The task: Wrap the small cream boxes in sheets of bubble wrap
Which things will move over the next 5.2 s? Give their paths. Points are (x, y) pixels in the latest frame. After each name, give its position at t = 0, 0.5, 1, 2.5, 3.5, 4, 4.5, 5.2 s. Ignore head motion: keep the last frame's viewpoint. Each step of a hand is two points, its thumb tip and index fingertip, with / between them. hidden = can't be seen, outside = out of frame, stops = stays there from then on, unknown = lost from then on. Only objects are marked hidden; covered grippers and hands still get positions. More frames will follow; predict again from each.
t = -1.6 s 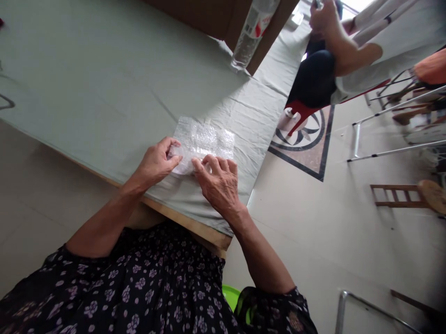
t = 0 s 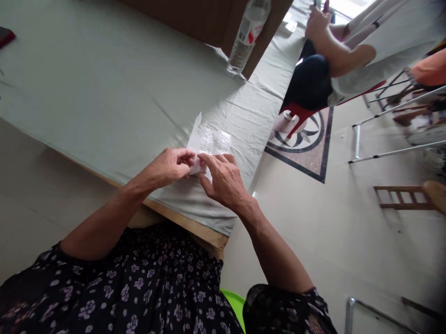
small cream box with red logo: (198, 168) (198, 168) (198, 168) (198, 168) (197, 170) (193, 182) (195, 178) (193, 178)
sheet of bubble wrap: (208, 148) (211, 156) (210, 155) (203, 153) (204, 158) (198, 178) (203, 172) (197, 169)
left hand: (189, 169)/(199, 163) (196, 169)/(200, 162) (197, 171)/(205, 168) (203, 169)/(201, 168) (202, 170)/(193, 143) (193, 175)/(196, 168) (197, 170)/(196, 168) (195, 172)/(199, 153)
right hand: (201, 174)/(194, 159) (224, 172)/(235, 162) (216, 165)/(227, 147) (219, 157)/(219, 141) (207, 151)/(207, 153) (207, 183)/(199, 179) (202, 175)/(202, 169) (194, 176)/(202, 154)

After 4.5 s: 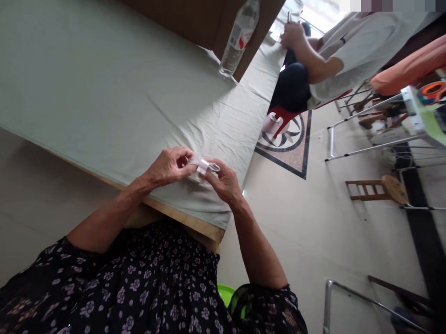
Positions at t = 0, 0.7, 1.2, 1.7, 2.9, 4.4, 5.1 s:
small cream box with red logo: (195, 173) (192, 174) (192, 175) (194, 173) (198, 170) (206, 166) (203, 165)
left hand: (194, 166)/(193, 165) (193, 168)/(195, 151) (192, 156)/(186, 161) (194, 168)/(196, 151) (192, 172)/(194, 154) (195, 171)/(198, 144) (199, 169)/(198, 148)
right hand: (200, 172)/(199, 166) (191, 172)/(198, 151) (192, 171)/(199, 147) (200, 153)/(201, 142) (203, 180)/(205, 160) (213, 174)/(220, 157) (209, 161)/(207, 168)

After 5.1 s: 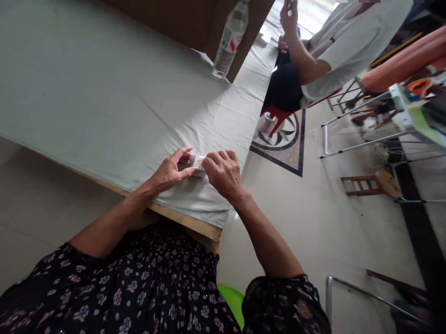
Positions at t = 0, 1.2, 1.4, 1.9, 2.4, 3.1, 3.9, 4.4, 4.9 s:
small cream box with red logo: (199, 165) (203, 168) (203, 168) (203, 167) (206, 167) (207, 165) (207, 165) (206, 165) (237, 149)
sheet of bubble wrap: (200, 165) (206, 162) (207, 158) (208, 156) (216, 157) (208, 158) (211, 164) (203, 161) (195, 160)
left hand: (195, 170)/(194, 149) (196, 174)/(201, 150) (197, 177)/(203, 151) (200, 178)/(203, 156) (200, 174)/(204, 163) (185, 153)/(182, 158) (192, 156)/(194, 158) (191, 182)/(190, 167) (185, 178)/(183, 164)
right hand: (204, 161)/(203, 168) (218, 129)/(215, 133) (227, 110)/(221, 112) (242, 113)/(235, 119) (227, 162)/(228, 171) (213, 159)/(210, 157) (200, 203)/(199, 202) (204, 169)/(206, 156) (234, 156)/(245, 141)

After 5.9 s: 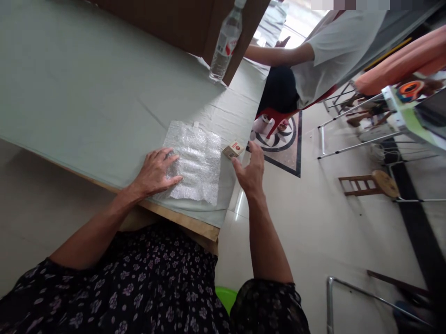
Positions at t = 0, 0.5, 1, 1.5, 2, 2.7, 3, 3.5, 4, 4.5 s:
small cream box with red logo: (233, 150) (205, 156) (196, 165) (196, 165) (196, 165) (197, 162) (198, 161) (197, 166) (193, 171) (194, 169)
sheet of bubble wrap: (193, 161) (193, 161) (193, 161) (193, 161) (194, 152) (193, 150) (193, 150) (195, 153) (195, 157) (193, 154)
left hand: (179, 176)/(180, 158) (180, 177)/(179, 159) (180, 177)/(180, 159) (178, 191)/(181, 168) (188, 173)/(188, 176) (185, 176)/(186, 179) (189, 170)/(188, 172) (198, 162)/(192, 164) (196, 168)/(189, 170) (182, 163)/(181, 162)
right hand: (232, 158)/(244, 142) (204, 164)/(207, 146) (196, 172)/(196, 155) (197, 202)/(196, 187) (212, 172)/(209, 177) (197, 168)/(193, 159) (205, 162)/(202, 154) (204, 164)/(207, 167) (223, 168)/(221, 168) (195, 180)/(189, 169)

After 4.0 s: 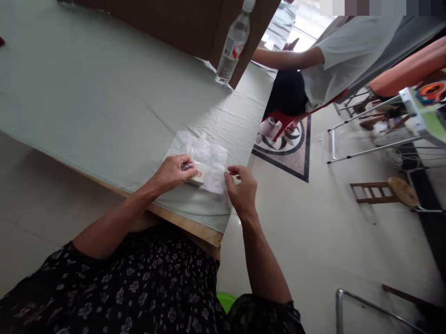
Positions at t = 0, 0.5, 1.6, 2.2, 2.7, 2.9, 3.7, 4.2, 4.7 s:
sheet of bubble wrap: (199, 161) (197, 157) (195, 159) (196, 157) (203, 157) (206, 156) (208, 164) (208, 163) (202, 158)
left hand: (199, 172)/(192, 173) (186, 166)/(185, 166) (168, 160)/(158, 162) (176, 166)/(172, 168) (188, 164)/(183, 161) (193, 164)/(186, 161) (196, 175)/(200, 171) (199, 177)/(201, 176) (197, 180)/(202, 175)
right hand: (227, 173)/(225, 172) (198, 184)/(193, 172) (193, 177)/(191, 169) (191, 176)/(191, 169) (189, 177)/(191, 170) (191, 177)/(190, 169) (226, 183)/(227, 177) (212, 178)/(225, 163) (203, 178)/(207, 160)

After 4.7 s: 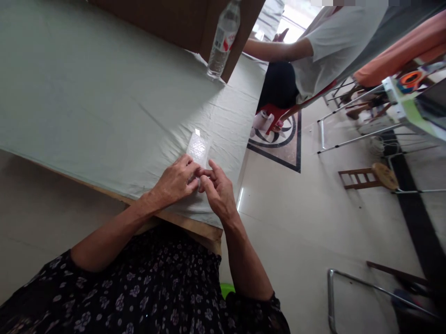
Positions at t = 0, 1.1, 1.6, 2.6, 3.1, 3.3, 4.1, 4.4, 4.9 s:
small cream box with red logo: (197, 173) (197, 173) (197, 173) (197, 173) (196, 179) (197, 182) (193, 182) (194, 180) (196, 185)
sheet of bubble wrap: (198, 156) (199, 161) (199, 161) (200, 160) (202, 169) (202, 176) (193, 176) stops
left hand: (194, 179)/(199, 173) (196, 176)/(201, 169) (197, 177)/(203, 169) (196, 177)/(199, 172) (194, 174)/(193, 157) (196, 176)/(199, 162) (192, 172)/(194, 161) (192, 171)/(191, 152) (195, 164)/(194, 168)
right hand: (200, 177)/(203, 157) (212, 167)/(207, 167) (212, 165)/(208, 165) (200, 152)/(207, 157) (200, 166)/(198, 170) (203, 177)/(195, 174) (199, 165)/(203, 179) (201, 165)/(200, 173) (201, 171)/(195, 168)

